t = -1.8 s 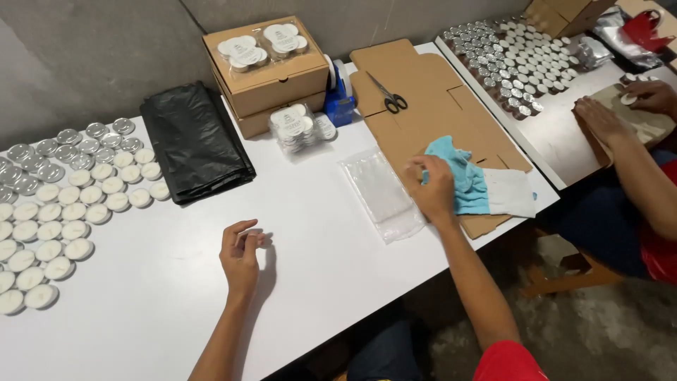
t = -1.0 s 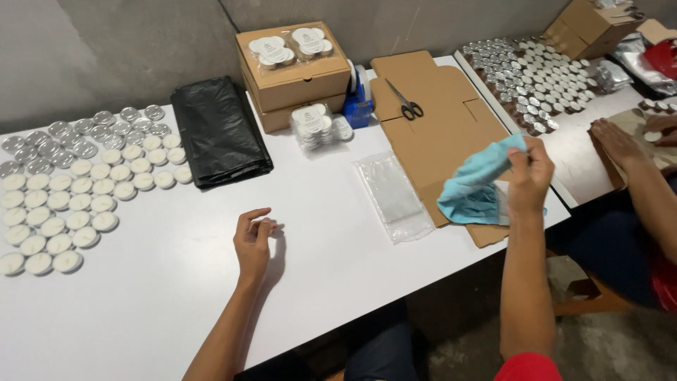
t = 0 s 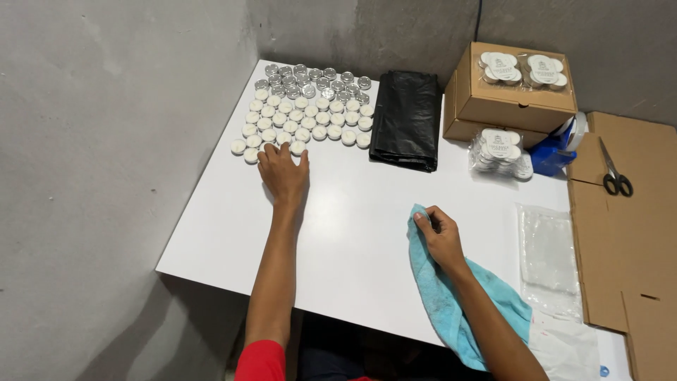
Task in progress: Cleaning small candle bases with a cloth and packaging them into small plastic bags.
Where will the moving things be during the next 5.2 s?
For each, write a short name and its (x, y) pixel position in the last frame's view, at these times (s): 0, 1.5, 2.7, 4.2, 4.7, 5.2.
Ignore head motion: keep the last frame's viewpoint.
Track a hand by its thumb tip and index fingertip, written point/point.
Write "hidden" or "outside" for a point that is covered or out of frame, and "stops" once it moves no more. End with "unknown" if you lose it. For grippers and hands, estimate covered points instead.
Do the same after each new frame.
blue and white cloth: (465, 302) (453, 290) (445, 291) stops
white tealight candle: (298, 148) (410, 202) (411, 207) (411, 209) (412, 210) (416, 214)
left hand: (303, 153)/(286, 147) (414, 212)/(407, 192) (413, 217)/(411, 198) (412, 219)/(411, 199) (412, 219)/(411, 199) (417, 223)/(416, 201)
right hand: (419, 215)/(418, 223) (423, 211)/(417, 198) (417, 215)/(417, 200) (417, 220)/(417, 213) (415, 220)/(414, 212) (424, 218)/(421, 210)

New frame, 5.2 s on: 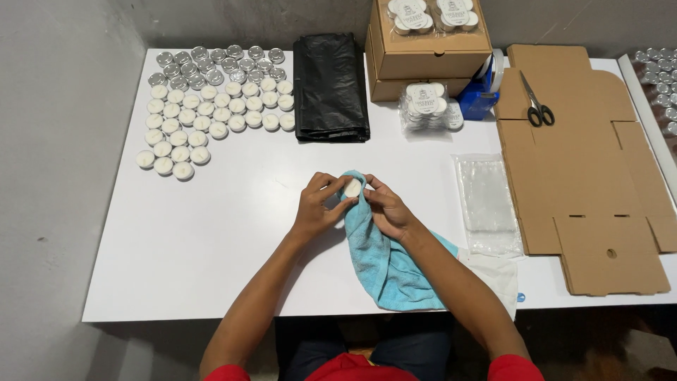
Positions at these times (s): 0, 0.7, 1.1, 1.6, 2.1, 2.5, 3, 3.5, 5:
white tealight candle: (352, 187) (353, 189) (350, 184) (349, 184) (352, 188) (354, 189) (354, 193) (352, 189) (341, 159)
left hand: (355, 197)/(349, 175) (357, 198)/(351, 175) (353, 193)/(348, 173) (352, 194)/(345, 173) (355, 197)/(349, 175) (356, 198)/(350, 176) (358, 202)/(352, 180) (356, 198)/(348, 175) (315, 166)/(315, 157)
right hand: (363, 189)/(359, 181) (368, 186)/(366, 186) (360, 190)/(359, 178) (361, 189)/(360, 181) (358, 192)/(353, 176) (361, 189)/(360, 184) (366, 184)/(365, 185) (362, 191)/(360, 185) (364, 222)/(366, 219)

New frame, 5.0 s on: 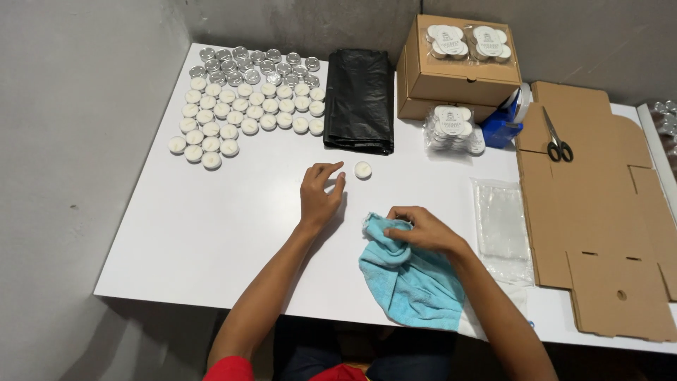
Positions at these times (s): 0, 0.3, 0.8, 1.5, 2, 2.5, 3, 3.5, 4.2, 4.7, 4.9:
blue and white cloth: (413, 280) (406, 284) (402, 273) (405, 271) (407, 270) (405, 267) (403, 271) (401, 273) stops
white tealight candle: (228, 148) (228, 148) (228, 148) (237, 144) (243, 142) (371, 182) (382, 193) (386, 201) (389, 205) (387, 203) (384, 199)
left hand: (341, 173)/(341, 164) (331, 170)/(334, 163) (241, 152)/(226, 145) (249, 155)/(243, 151) (255, 152)/(241, 149) (378, 194)/(370, 169) (387, 204)/(378, 183) (389, 212)/(384, 188) (393, 215)/(388, 191) (390, 212)/(387, 190) (384, 207)/(382, 185)
right hand: (384, 232)/(386, 230) (394, 233)/(383, 227) (388, 211)/(390, 208) (399, 201)/(405, 202) (403, 198)/(404, 200) (401, 192)/(398, 190) (395, 201)/(387, 188) (400, 206)/(393, 194) (386, 212)/(390, 203) (401, 203)/(401, 193) (395, 203)/(394, 200)

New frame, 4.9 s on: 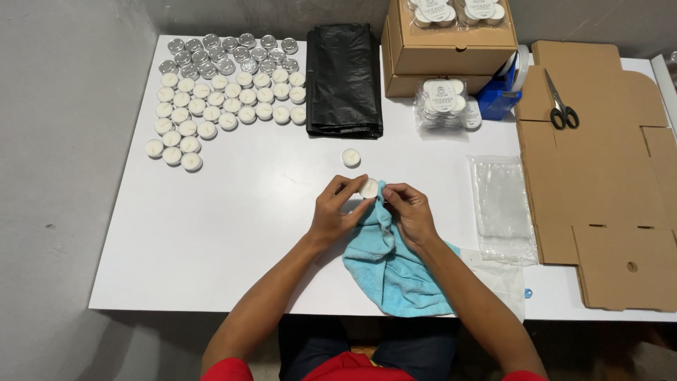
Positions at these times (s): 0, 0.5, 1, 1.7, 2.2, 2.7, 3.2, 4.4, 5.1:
left hand: (370, 197)/(366, 174) (371, 199)/(368, 177) (370, 198)/(364, 177) (373, 201)/(366, 181) (372, 204)/(368, 183) (374, 206)/(371, 184) (374, 209)/(365, 188) (371, 202)/(365, 179) (371, 204)/(366, 181)
right hand: (384, 190)/(382, 187) (384, 191)/(378, 177) (387, 200)/(376, 176) (379, 196)/(375, 177) (376, 199)/(370, 176) (381, 197)/(377, 183) (383, 196)/(375, 181) stops

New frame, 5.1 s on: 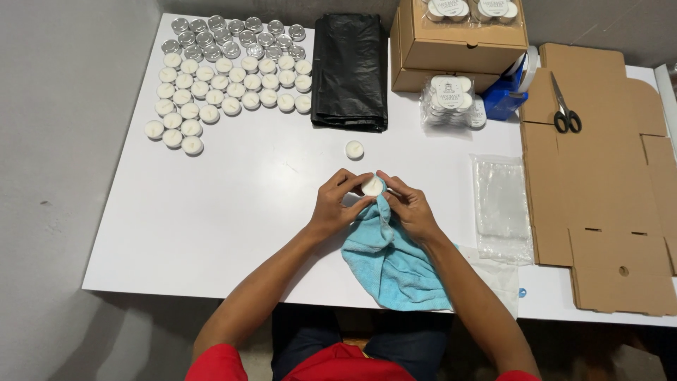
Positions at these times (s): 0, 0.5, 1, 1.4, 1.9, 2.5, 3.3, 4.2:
right hand: (381, 193)/(377, 170) (389, 197)/(380, 174) (386, 187)/(379, 173) (382, 191)/(376, 174) (386, 196)/(384, 185) (385, 191)/(376, 176) (383, 194)/(381, 180) (379, 194)/(376, 175)

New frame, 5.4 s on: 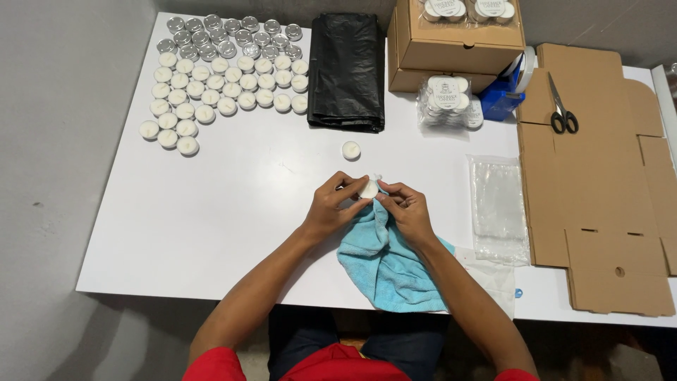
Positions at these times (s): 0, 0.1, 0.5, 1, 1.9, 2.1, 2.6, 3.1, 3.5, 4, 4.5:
white tealight candle: (369, 188) (368, 188) (368, 187) (369, 189) (341, 161) (330, 156) (334, 151) stops
white tealight candle: (187, 146) (187, 146) (187, 146) (187, 146) (187, 146) (187, 146) (187, 146) (187, 146) (185, 148) (299, 155) (352, 169)
left hand: (371, 199)/(370, 176) (371, 198)/(370, 176) (370, 197)/(370, 175) (370, 198)/(370, 175) (347, 171)/(336, 152) (336, 164)/(323, 148) (345, 161)/(324, 140) (227, 142)/(204, 136) (198, 151)/(175, 155) (303, 168)/(291, 143) (356, 180)/(349, 158)
right hand: (378, 196)/(376, 182) (378, 197)/(376, 177) (377, 196)/(374, 176) (378, 196)/(375, 182) (383, 190)/(379, 181) (380, 193)/(375, 185) (376, 195)/(370, 187) (377, 194)/(371, 186) (376, 196)/(370, 187) (394, 185)/(379, 170) (373, 196)/(374, 183)

